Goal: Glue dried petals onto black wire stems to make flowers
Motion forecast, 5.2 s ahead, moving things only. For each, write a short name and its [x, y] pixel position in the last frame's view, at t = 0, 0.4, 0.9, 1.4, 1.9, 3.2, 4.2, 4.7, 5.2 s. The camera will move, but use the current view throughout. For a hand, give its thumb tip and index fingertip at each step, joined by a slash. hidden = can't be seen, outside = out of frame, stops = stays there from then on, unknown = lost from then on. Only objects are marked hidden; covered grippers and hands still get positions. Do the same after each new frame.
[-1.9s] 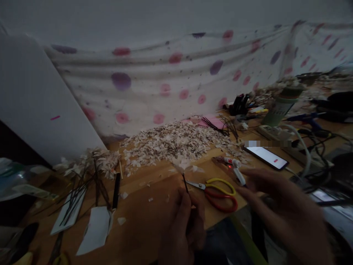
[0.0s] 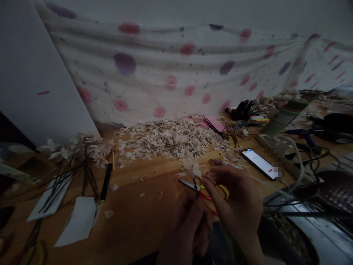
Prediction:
dried-petal flower on black wire stem: [195, 178] [192, 178] [185, 180] [171, 174] [170, 176] [160, 178] [164, 179] [165, 176] [166, 177]
left hand: [204, 196]/[203, 211] [191, 191]/[194, 204] [186, 192]/[190, 208] [175, 186]/[177, 203] [187, 195]/[185, 196] [188, 198]/[184, 203] [193, 209]/[184, 209] [184, 194]/[183, 207] [183, 192]/[187, 199]
right hand: [203, 177]/[211, 170] [202, 179]/[209, 171] [208, 182]/[204, 175] [199, 191]/[194, 196] [191, 191]/[195, 191] [184, 200]/[192, 206] [188, 202]/[197, 209] [191, 204]/[187, 194] [222, 180]/[218, 205]

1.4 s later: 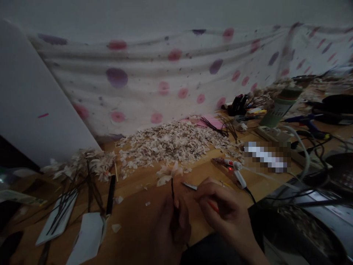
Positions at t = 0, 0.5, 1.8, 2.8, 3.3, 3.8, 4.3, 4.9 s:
dried-petal flower on black wire stem: [172, 180] [170, 182] [161, 186] [165, 186] [166, 183] [167, 184] [177, 187] [165, 181]
left hand: [176, 192]/[180, 209] [189, 200]/[188, 201] [190, 203]/[187, 208] [197, 214]/[188, 215] [185, 199]/[187, 212] [185, 198]/[191, 204] [198, 201]/[203, 216] [174, 191]/[184, 199]
right hand: [200, 194]/[196, 200] [192, 196]/[197, 194] [187, 205]/[196, 211] [191, 207]/[201, 213] [194, 209]/[189, 199] [223, 180]/[223, 207] [206, 197]/[207, 207] [259, 199]/[263, 203]

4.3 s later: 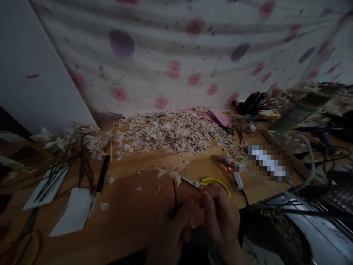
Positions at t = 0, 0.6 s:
dried-petal flower on black wire stem: [173, 180] [161, 171]
left hand: [196, 200]/[197, 214] [170, 184]/[179, 193]
right hand: [204, 195]/[203, 205] [257, 204]/[259, 209]

